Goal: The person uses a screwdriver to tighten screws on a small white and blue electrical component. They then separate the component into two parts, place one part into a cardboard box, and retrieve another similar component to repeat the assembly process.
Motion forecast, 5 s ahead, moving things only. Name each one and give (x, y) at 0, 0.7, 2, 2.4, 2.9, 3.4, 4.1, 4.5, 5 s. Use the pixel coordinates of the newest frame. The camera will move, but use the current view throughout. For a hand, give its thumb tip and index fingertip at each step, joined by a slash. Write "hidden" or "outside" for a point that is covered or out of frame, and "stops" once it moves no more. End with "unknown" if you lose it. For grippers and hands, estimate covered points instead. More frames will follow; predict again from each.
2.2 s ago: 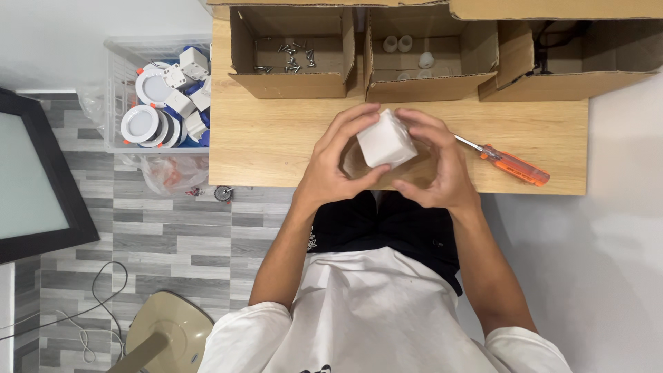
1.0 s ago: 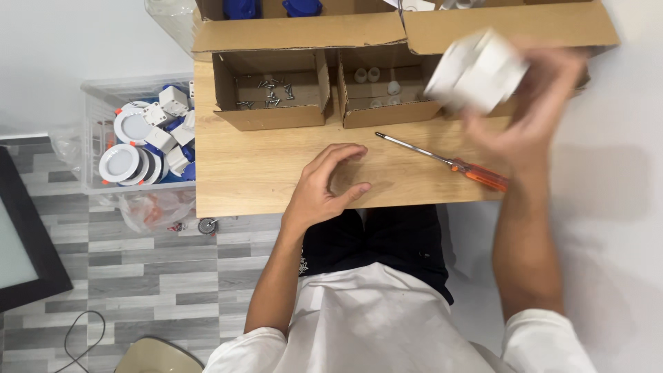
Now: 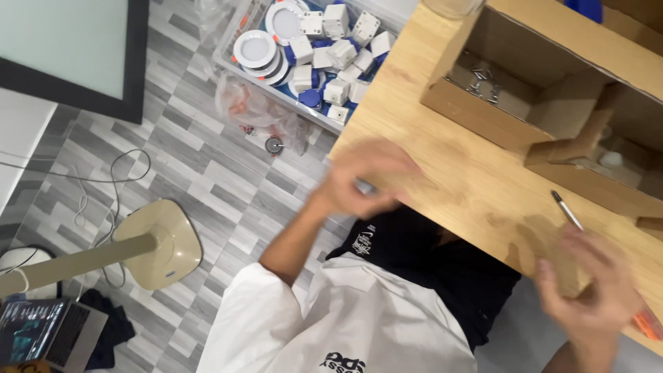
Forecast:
white and blue electrical socket: (307, 79) (285, 81) (295, 84) (295, 70) (456, 205) (513, 227) stops
left hand: (409, 183)/(413, 162) (301, 108)/(299, 92) (315, 106)/(297, 87) (300, 86)/(289, 48) (422, 209)/(456, 182) (478, 239)/(511, 205) (493, 220)/(497, 209) (482, 227)/(507, 195) (480, 221)/(488, 208)
right hand: (555, 249)/(574, 237) (480, 222)/(484, 222) (487, 220)/(488, 222) (491, 221)/(489, 224) (472, 234)/(494, 202) (477, 228)/(504, 199) stops

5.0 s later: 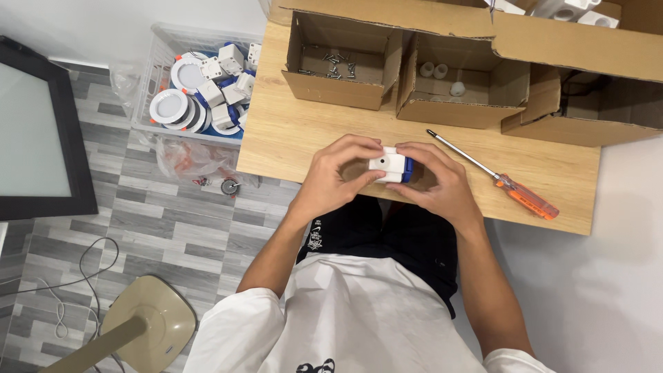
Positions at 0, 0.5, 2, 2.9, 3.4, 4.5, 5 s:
orange-handled screwdriver: (494, 176) (494, 176) (494, 176) (498, 211) (483, 212) (475, 215) (476, 211)
left hand: (383, 175)/(383, 161) (385, 175)/(376, 161) (418, 183)/(408, 154) (402, 185)/(404, 159) stops
right hand: (387, 183)/(396, 151) (388, 183)/(397, 151) (448, 195)/(465, 169) (550, 228)/(558, 223) (530, 226)/(536, 221) (525, 217)/(511, 212) (510, 232)/(519, 214)

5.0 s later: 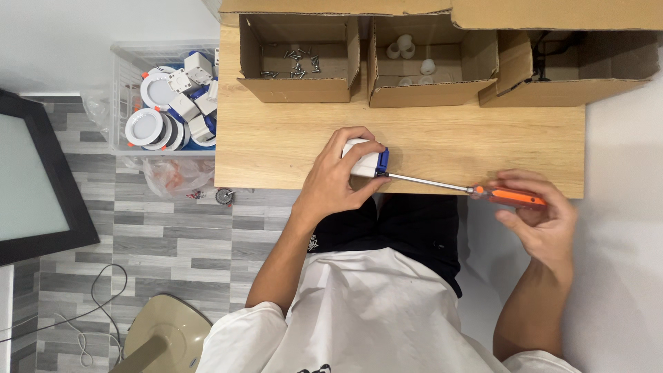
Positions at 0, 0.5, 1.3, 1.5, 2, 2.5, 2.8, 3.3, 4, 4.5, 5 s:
orange-handled screwdriver: (466, 189) (469, 192) (467, 192) (467, 194) (467, 194) (466, 193) (470, 195) (470, 194) (472, 194) (483, 195) (494, 194)
small metal screw: hidden hidden hidden hidden hidden hidden (379, 174) (379, 174) (379, 173) (386, 175) (318, 48)
left hand: (387, 176)/(381, 148) (376, 177)/(381, 147) (375, 177)/(381, 147) (375, 177)/(381, 147) (373, 177)/(381, 147) (373, 177)/(381, 146) (373, 178)/(381, 147) (373, 178)/(380, 146) (378, 173)/(379, 146) (383, 172)/(384, 172) (321, 52)/(306, 57)
right hand: (503, 205)/(510, 186) (506, 210)/(519, 195) (508, 197)/(503, 189) (513, 195)/(510, 193) (520, 192)/(505, 193) (512, 195)/(502, 188) (507, 209)/(516, 199) (507, 205)/(511, 197) (516, 207)/(517, 197) (529, 214)/(534, 204) (546, 215)/(550, 206)

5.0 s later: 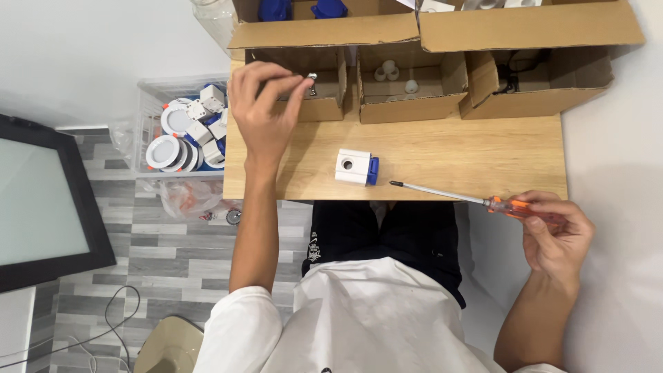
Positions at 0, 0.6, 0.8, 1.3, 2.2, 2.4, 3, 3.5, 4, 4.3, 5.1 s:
orange-handled screwdriver: (481, 201) (488, 188) (482, 191) (472, 198) (461, 198) stops
left hand: (313, 81)/(300, 85) (382, 186)/(369, 152) (384, 186)/(372, 154) (387, 195)/(375, 176) stops
right hand: (531, 219)/(535, 211) (535, 212)/(540, 206) (528, 209)/(532, 202) (524, 207)/(521, 201) (512, 196)/(499, 198) (500, 202)/(492, 200) (505, 198)/(494, 187) (493, 212)/(500, 192) (490, 215)/(504, 196) (503, 196)/(493, 196) (501, 196)/(495, 198)

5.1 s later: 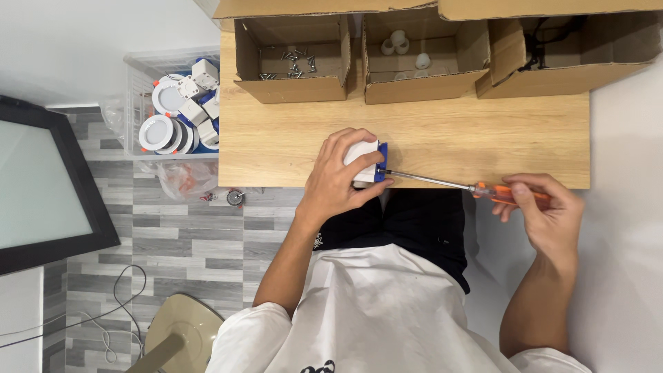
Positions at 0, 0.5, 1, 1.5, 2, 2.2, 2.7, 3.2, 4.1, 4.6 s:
orange-handled screwdriver: (468, 186) (468, 186) (471, 184) (471, 185) (468, 187) (469, 184) (472, 188) (487, 190) (507, 177) (495, 184)
left hand: (392, 178)/(380, 159) (392, 178)/(381, 158) (392, 178)/(380, 159) (377, 173)/(380, 160) (374, 171)/(379, 160) (374, 171)/(378, 161) (378, 170)/(378, 163) (386, 173)/(382, 176) (388, 169)/(368, 125) (393, 178)/(374, 142)
right hand: (516, 183)/(509, 184) (509, 192)/(508, 179) (505, 205)/(522, 187) (511, 197)/(520, 187) (513, 183)/(514, 176) (508, 194)/(522, 181) (520, 193)/(521, 186) (547, 204)/(545, 196) (552, 201)/(562, 193) (559, 199)/(557, 191)

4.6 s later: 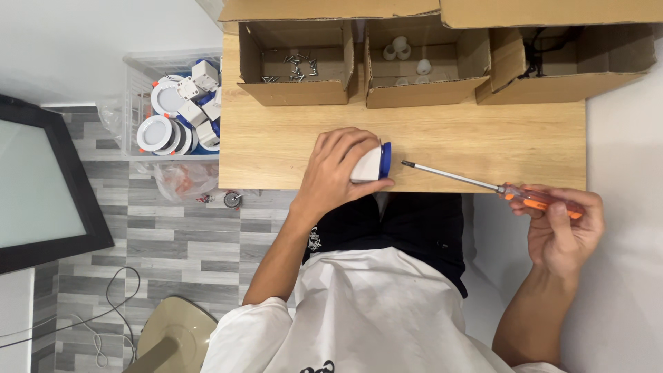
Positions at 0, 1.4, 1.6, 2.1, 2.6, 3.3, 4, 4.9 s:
orange-handled screwdriver: (494, 188) (483, 199) (483, 199) (482, 197) stops
left hand: (395, 181)/(377, 144) (394, 186)/(389, 168) stops
right hand: (557, 202)/(555, 195) (544, 204)/(541, 199) (547, 203)/(539, 198) (527, 210)/(537, 201) (529, 193)/(511, 194) (520, 204)/(505, 194) (528, 192)/(509, 194) (515, 208)/(522, 197)

